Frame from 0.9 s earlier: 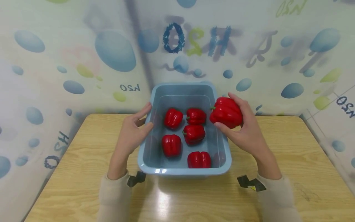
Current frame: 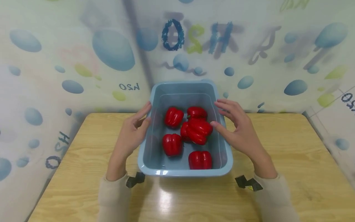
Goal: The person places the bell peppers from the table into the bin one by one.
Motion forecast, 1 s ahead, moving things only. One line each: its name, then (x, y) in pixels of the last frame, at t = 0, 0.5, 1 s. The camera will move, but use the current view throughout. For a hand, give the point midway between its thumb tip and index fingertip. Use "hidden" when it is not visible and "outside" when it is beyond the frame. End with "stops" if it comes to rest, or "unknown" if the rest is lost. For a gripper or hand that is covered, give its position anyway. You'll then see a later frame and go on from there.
right hand: (212, 115) (220, 111) (230, 115)

